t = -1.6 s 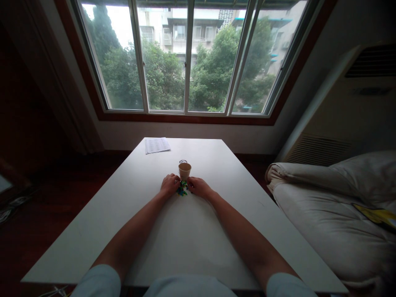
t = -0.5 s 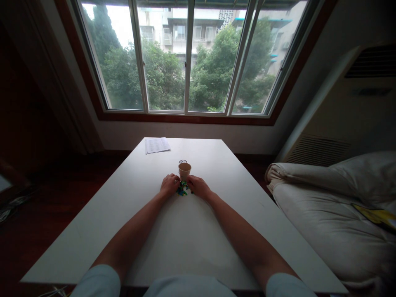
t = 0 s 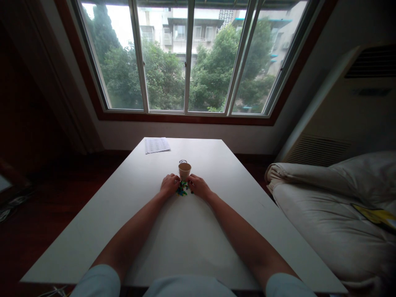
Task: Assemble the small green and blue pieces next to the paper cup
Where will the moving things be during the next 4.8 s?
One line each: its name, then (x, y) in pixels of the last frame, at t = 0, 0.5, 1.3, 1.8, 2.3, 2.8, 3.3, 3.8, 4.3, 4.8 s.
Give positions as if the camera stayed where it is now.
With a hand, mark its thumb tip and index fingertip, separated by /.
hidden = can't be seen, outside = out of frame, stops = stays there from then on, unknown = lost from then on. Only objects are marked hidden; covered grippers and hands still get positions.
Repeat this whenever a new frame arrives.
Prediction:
small colored piece: hidden hidden hidden hidden hidden hidden (187, 183) (188, 180) (189, 177) (190, 174)
right hand: (190, 183)/(187, 183) (193, 177)/(189, 178) (186, 179)/(184, 168) (189, 177)/(186, 170) (191, 184)/(193, 182) (189, 190)/(189, 185) (189, 187)/(189, 186) (191, 183)/(189, 183) (192, 179)/(189, 179) (194, 176)/(189, 176)

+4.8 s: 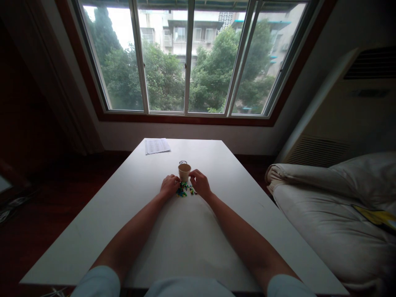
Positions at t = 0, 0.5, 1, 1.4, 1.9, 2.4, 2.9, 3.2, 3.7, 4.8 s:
right hand: (194, 177)/(189, 177) (190, 177)/(186, 169) (185, 181)/(183, 169) (187, 179)/(184, 171) (192, 178)/(194, 181) (189, 186)/(192, 184) (186, 190)/(189, 187) (187, 188)/(188, 187) (188, 190)/(189, 187) (191, 187)/(190, 187)

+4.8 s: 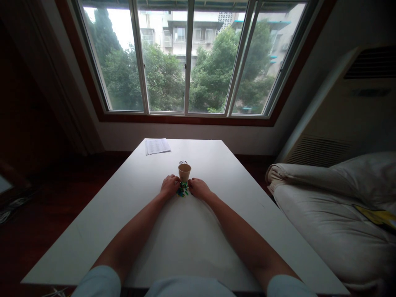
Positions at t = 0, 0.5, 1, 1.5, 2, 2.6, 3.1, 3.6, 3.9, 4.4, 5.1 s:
small colored piece: hidden hidden hidden hidden (188, 184) (189, 183) (187, 179) (185, 175) (185, 173) (186, 169) hidden
right hand: (191, 187)/(190, 187) (191, 187)/(192, 186) (191, 192)/(190, 190) (192, 191)/(190, 189) (191, 189)/(191, 189) (190, 188)/(189, 189) (189, 181)/(188, 182) (187, 178)/(185, 179) (188, 176)/(184, 175) (188, 176)/(185, 168) (192, 175)/(190, 175)

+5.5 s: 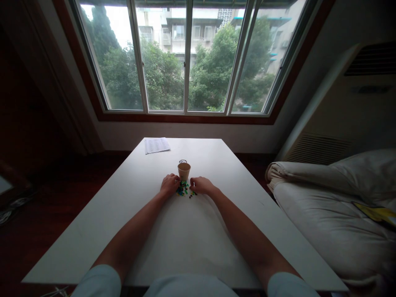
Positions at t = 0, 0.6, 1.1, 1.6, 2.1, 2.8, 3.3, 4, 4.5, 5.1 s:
right hand: (192, 188)/(192, 186) (192, 191)/(190, 189) (190, 199)/(190, 192) (192, 196)/(190, 194) (192, 193)/(190, 190) (191, 190)/(189, 186) stops

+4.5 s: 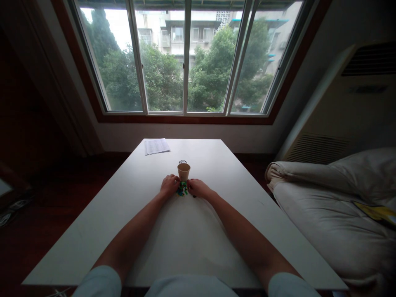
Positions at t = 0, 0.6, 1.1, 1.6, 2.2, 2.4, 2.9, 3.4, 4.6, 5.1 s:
small pale piece: hidden hidden hidden hidden (189, 178) (189, 174) (190, 164) (190, 166) hidden hidden
right hand: (191, 189)/(189, 189) (190, 189)/(189, 189) (191, 190)/(189, 188) (191, 190)/(190, 190) (193, 187)/(190, 183) (191, 181)/(189, 177) (191, 166)/(190, 163) (192, 167)/(191, 167) (196, 196)/(192, 197) (193, 190)/(191, 190)

